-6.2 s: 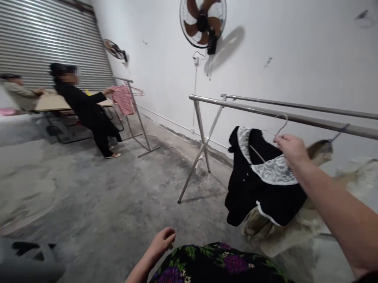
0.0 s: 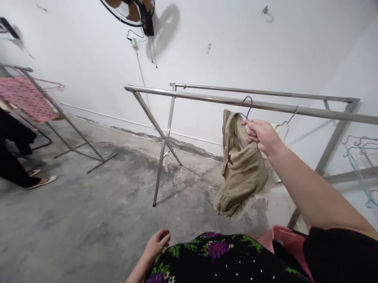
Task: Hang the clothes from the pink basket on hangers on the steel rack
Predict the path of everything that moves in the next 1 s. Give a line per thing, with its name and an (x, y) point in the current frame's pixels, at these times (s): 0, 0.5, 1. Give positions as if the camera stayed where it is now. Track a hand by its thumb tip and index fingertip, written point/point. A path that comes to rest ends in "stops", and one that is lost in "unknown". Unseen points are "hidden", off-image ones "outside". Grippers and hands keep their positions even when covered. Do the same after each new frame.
khaki garment: (241, 169) (214, 215) (210, 231)
purple hanger: (246, 118) (214, 194) (221, 208)
left hand: (172, 233)/(171, 234) (197, 198)/(184, 185) (184, 213)/(191, 206)
right hand: (245, 123)/(245, 126) (217, 200)/(212, 202) (230, 213)/(222, 214)

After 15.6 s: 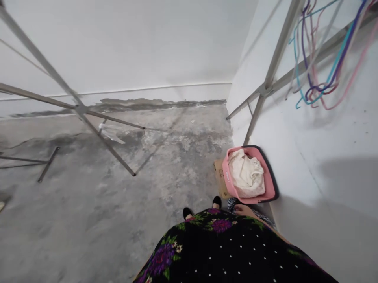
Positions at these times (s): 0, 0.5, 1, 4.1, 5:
cream lace top: (247, 175) (247, 175) (245, 171) (241, 176) (168, 189)

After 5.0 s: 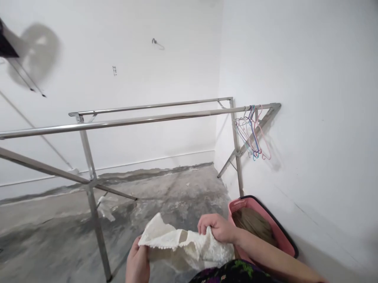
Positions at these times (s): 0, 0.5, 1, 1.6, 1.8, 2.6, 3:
cream lace top: (186, 246) (181, 252) (175, 258) (189, 250) (183, 255) outside (165, 276)
white wire hanger: (242, 126) (242, 126) (240, 120) (182, 208) (186, 204) (177, 243) (180, 234)
right hand: (206, 231)/(205, 238) (244, 135)/(244, 130) (241, 122)/(240, 120) (189, 219)/(185, 211) (193, 207)/(190, 211) (176, 246)/(179, 252) (177, 236)/(179, 244)

